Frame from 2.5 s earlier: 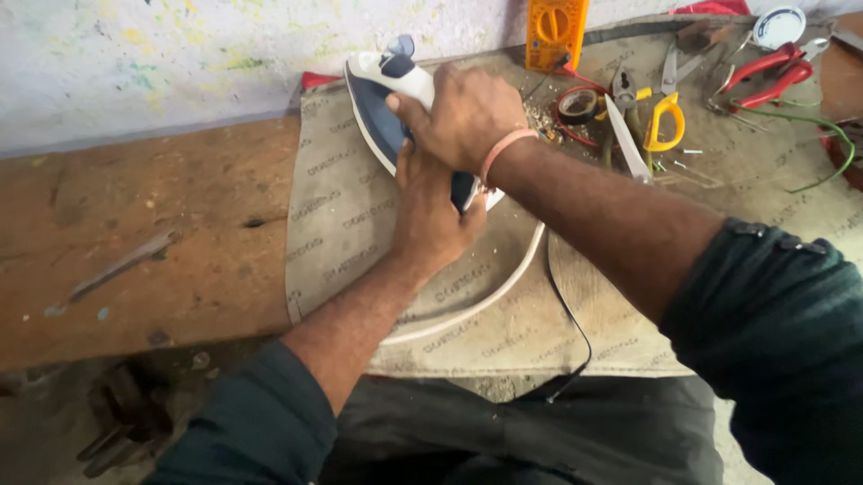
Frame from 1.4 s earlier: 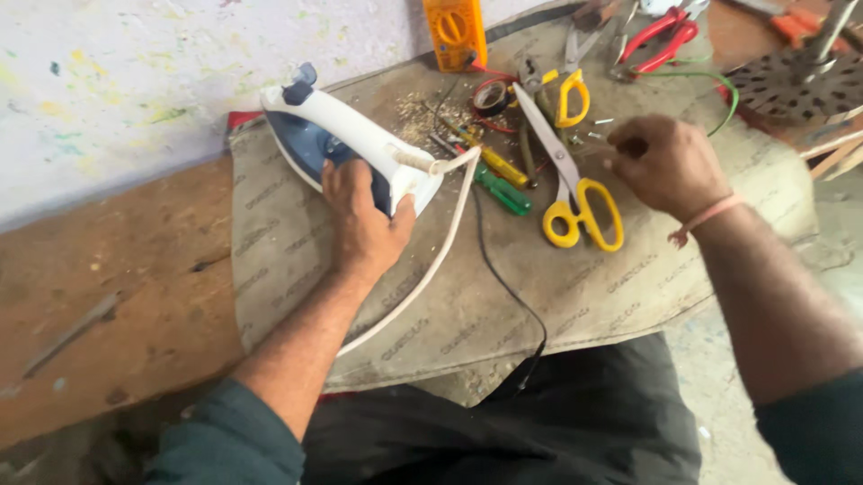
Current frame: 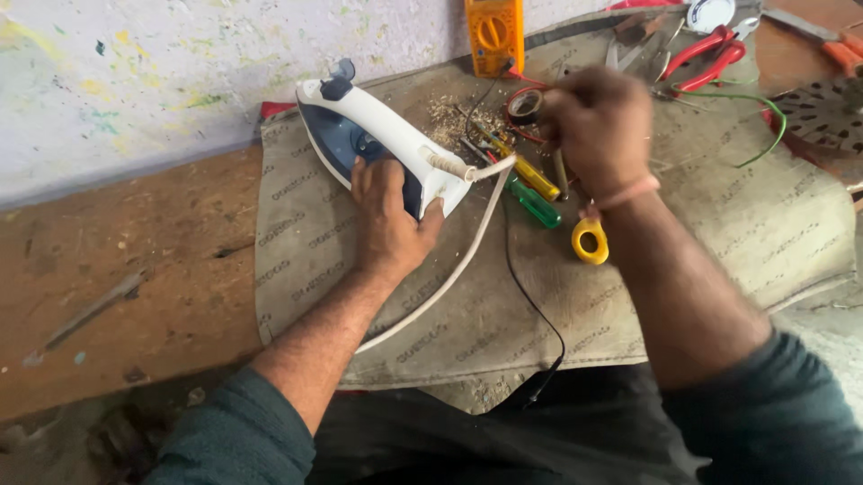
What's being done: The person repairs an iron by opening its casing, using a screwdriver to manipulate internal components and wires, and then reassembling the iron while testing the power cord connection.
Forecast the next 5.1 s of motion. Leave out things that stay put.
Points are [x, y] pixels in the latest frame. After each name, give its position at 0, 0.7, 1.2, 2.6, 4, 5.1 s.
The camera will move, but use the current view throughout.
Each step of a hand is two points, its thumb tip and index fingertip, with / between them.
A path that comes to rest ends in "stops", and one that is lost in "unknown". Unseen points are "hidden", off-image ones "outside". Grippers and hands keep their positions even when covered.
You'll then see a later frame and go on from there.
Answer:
right hand: [545, 99]/[545, 95] [469, 192]/[470, 186] [466, 194]/[471, 184] [462, 191]/[469, 184] stops

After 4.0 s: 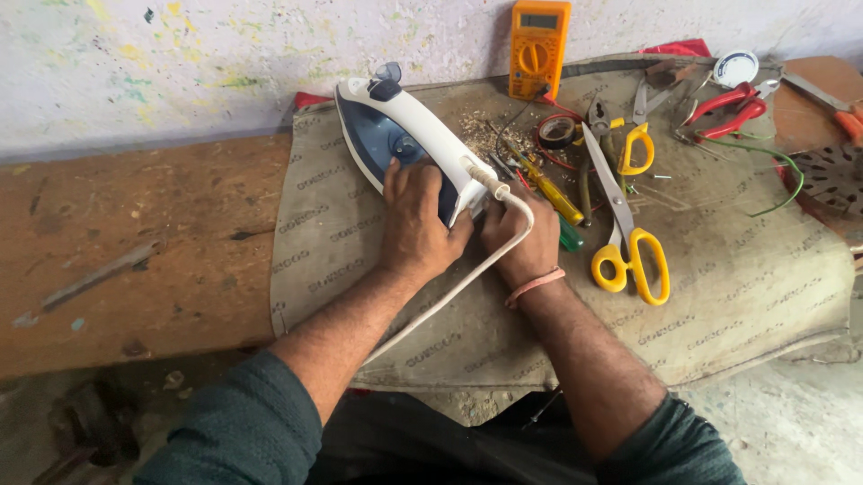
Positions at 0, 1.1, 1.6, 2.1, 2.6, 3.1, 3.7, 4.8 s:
green-handled screwdriver: [565, 232] [565, 232] [541, 210] [575, 271] [556, 270] [554, 268] [567, 255] [562, 258]
right hand: [493, 202]/[498, 197] [488, 205]/[492, 198] [549, 229]/[560, 204] [575, 284]/[584, 260] [553, 282]/[562, 260] [549, 281]/[560, 261] [550, 261]/[574, 247] [551, 255]/[572, 259]

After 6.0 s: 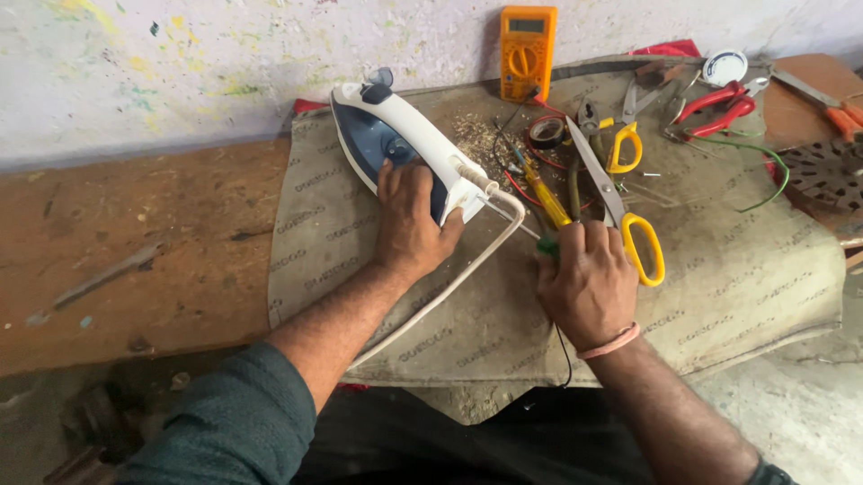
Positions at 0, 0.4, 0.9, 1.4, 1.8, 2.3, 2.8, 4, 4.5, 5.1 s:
green-handled screwdriver: [549, 247] [544, 252] [540, 249] [543, 248] [541, 249] [546, 245] [551, 240] [544, 244] [552, 246] [643, 369]
left hand: [458, 213]/[435, 170] [459, 214]/[435, 173] [458, 212]/[435, 177] [458, 212]/[434, 174] [457, 213]/[435, 173] [459, 213]/[435, 172] [460, 214]/[437, 178] [458, 212]/[432, 172] [453, 213]/[429, 172] [452, 206]/[417, 158]
right hand: [542, 249]/[564, 246] [527, 257]/[557, 243] [530, 252]/[555, 238] [526, 251]/[557, 242] [534, 245]/[553, 242] [532, 246]/[561, 247] [534, 253]/[562, 237] [524, 247]/[551, 228] [530, 217]/[538, 236] [638, 367]/[624, 349]

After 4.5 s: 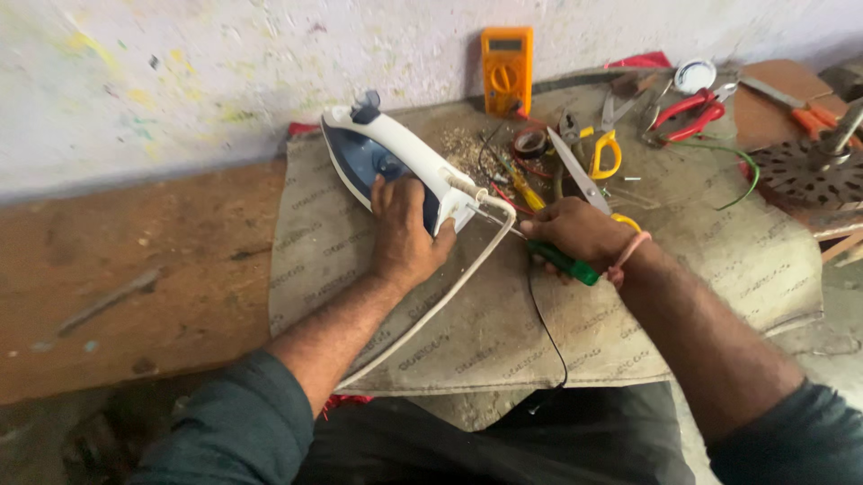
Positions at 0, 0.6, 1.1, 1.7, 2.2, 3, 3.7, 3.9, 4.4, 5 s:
white and blue clothes iron: [395, 167] [402, 171] [398, 170] [398, 170] [398, 170] [369, 182] [376, 184] [378, 187] [370, 189] [360, 186]
green-handled screwdriver: [546, 251] [639, 365] [701, 194] [659, 182] [647, 185] stops
left hand: [450, 224]/[425, 185] [449, 216]/[413, 172] [286, 229]/[272, 239] [294, 117]/[263, 82] [287, 117]/[248, 84] [423, 158]/[397, 144] [435, 151]/[402, 148] [444, 155]/[400, 147] [443, 159]/[407, 137] [451, 191]/[403, 120]
right hand: [525, 224]/[534, 242] [636, 365]/[622, 348] [706, 209]/[714, 180] [682, 205]/[677, 189] [678, 204]/[681, 195] [685, 195]/[696, 194] [452, 183]/[438, 149] [452, 190]/[432, 154] [443, 198]/[428, 155] [532, 204]/[541, 185]

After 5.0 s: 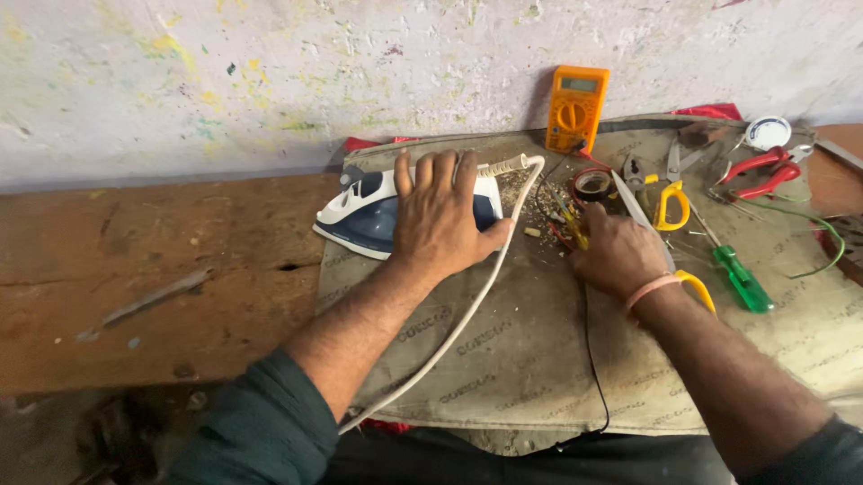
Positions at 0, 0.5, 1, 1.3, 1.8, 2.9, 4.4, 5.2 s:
yellow-handled screwdriver: [580, 234] [639, 239] [588, 280] [574, 281] [554, 288] [591, 281] [602, 189] [630, 240]
left hand: [507, 227]/[467, 152] [508, 216]/[468, 158] [521, 217]/[472, 155] [517, 212]/[470, 154] [511, 214]/[470, 155] [513, 214]/[470, 156] [505, 218]/[475, 156] [490, 209]/[476, 165]
right hand: [583, 245]/[593, 226] [676, 247]/[709, 230] [614, 302]/[646, 304] [585, 313]/[613, 309] [569, 317]/[592, 309] [615, 304]/[607, 283] [644, 170]/[642, 179] [644, 275]/[648, 270]

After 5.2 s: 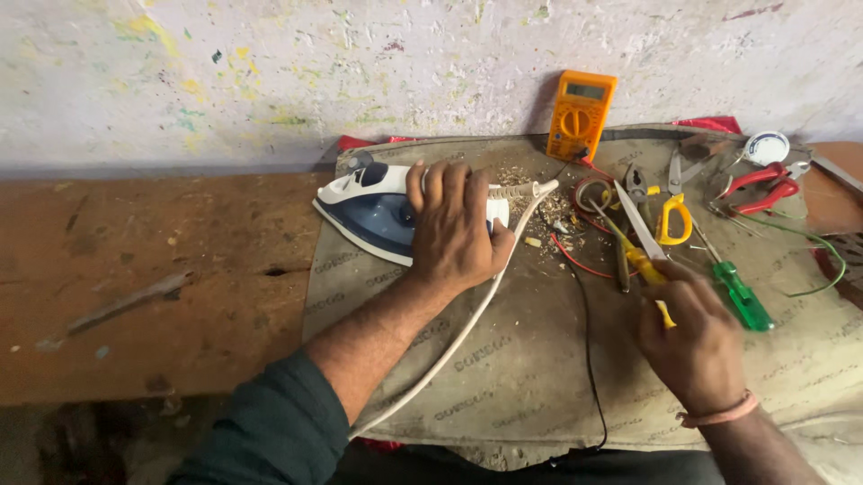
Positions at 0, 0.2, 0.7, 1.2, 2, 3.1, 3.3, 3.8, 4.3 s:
white and blue clothes iron: [413, 210] [418, 212] [427, 212] [439, 222] [438, 224] [426, 216] [429, 211] [433, 206] [436, 211]
green-handled screwdriver: [729, 280] [729, 280] [729, 280] [729, 280] [729, 280] [729, 280] [729, 280] [722, 257] hidden
yellow-handled screwdriver: [638, 260] [627, 279] [616, 295] stops
left hand: [495, 222]/[483, 176] [494, 229]/[481, 174] [497, 243]/[455, 179] [471, 269]/[454, 203] [455, 312]/[434, 219] [476, 278]/[428, 213] [465, 280]/[432, 215] [463, 284]/[436, 209] [465, 294]/[438, 212]
right hand: [649, 296]/[654, 291] [620, 293]/[624, 274] [515, 213]/[494, 199] [504, 269]/[476, 234] [482, 293]/[493, 238] [482, 267]/[503, 226] [497, 276]/[512, 247] [704, 254]/[701, 236] [690, 263]/[667, 248]

